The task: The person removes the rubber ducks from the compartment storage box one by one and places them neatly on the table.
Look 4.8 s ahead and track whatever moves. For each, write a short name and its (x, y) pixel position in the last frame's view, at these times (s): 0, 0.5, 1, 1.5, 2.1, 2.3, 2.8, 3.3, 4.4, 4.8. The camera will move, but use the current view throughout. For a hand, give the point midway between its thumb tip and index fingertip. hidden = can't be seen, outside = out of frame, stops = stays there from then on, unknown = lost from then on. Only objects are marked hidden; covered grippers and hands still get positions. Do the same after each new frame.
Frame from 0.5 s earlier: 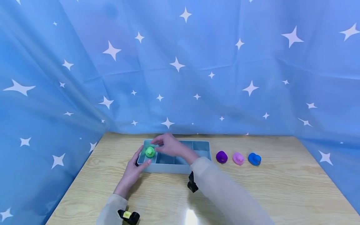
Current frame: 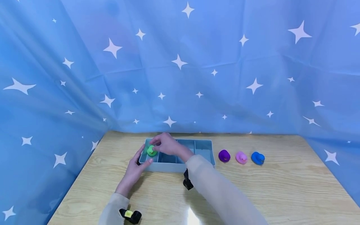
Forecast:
green rubber duck: (152, 151) (152, 151) (152, 150) (152, 150) (152, 152) (152, 152) (150, 153) (153, 149) (167, 140) (182, 138)
right hand: (155, 146) (155, 149) (154, 150) (154, 150) (154, 152) (154, 152) (153, 154) (155, 149) (171, 140) (186, 137)

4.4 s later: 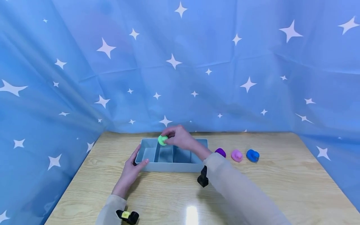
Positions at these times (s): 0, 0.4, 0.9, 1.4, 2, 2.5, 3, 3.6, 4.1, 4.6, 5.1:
green rubber duck: (163, 140) (178, 137) (200, 134) (225, 134) (242, 136) (255, 139) (266, 147) (267, 155) stops
right hand: (167, 140) (182, 137) (206, 134) (231, 135) (248, 137) (262, 139) (271, 147) (273, 155) stops

